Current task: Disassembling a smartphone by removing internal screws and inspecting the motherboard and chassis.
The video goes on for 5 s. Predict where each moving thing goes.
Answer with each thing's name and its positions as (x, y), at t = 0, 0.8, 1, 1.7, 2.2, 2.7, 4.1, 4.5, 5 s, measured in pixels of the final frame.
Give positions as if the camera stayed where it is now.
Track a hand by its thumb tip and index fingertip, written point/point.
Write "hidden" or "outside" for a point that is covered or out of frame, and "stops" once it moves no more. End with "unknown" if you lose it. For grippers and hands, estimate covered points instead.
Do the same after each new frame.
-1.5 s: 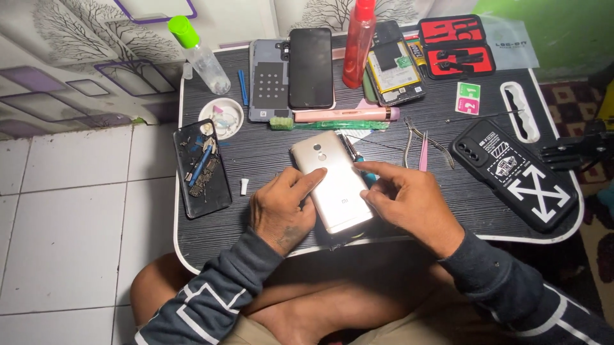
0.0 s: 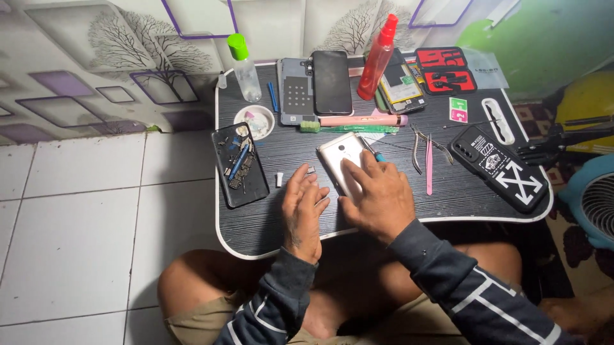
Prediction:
gold smartphone: (349, 169) (347, 171) (343, 170) (344, 173) (346, 173) (334, 174) (353, 166) (353, 167) (350, 173)
left hand: (316, 186)/(306, 163) (303, 182)/(302, 166) (302, 186)/(302, 169) (329, 185)/(328, 180) (332, 186)/(335, 179) (334, 179)/(336, 184) (350, 174)/(349, 163) (350, 177)/(349, 166) (329, 153)/(336, 145)
right hand: (343, 200)/(345, 163) (342, 199)/(339, 160) (343, 200)/(339, 155) (345, 198)/(342, 156) (347, 196)/(343, 160) (334, 207)/(334, 171) (376, 191)/(372, 171) (374, 197)/(371, 174) (375, 197)/(368, 177)

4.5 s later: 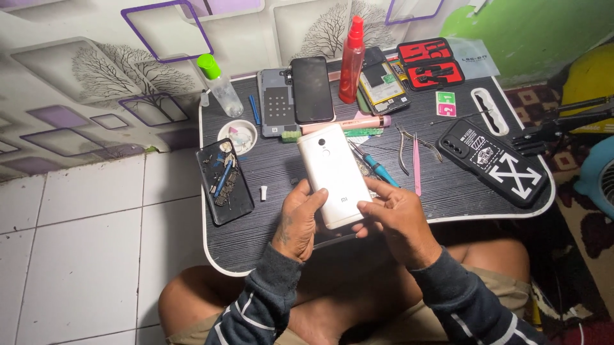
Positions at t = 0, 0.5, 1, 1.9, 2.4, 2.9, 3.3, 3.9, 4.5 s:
gold smartphone: (335, 176) (332, 182) (321, 174) (324, 177) (319, 174) (321, 175) (316, 174) (322, 197) (352, 213)
left hand: (330, 188)/(332, 175) (305, 166)/(317, 155) (284, 171)/(313, 153) (282, 174)/(317, 144) (274, 180)/(312, 142) (277, 181)/(316, 147) (272, 183)/(311, 148) (310, 194)/(317, 186) (335, 191)/(351, 179)
right hand: (357, 206)/(356, 180) (358, 205)/(354, 184) (322, 214)/(329, 163) (341, 197)/(334, 155) (342, 195)/(331, 159) (334, 209)/(322, 169) (330, 217)/(315, 174) (336, 229)/(325, 201) (351, 178)/(358, 191)

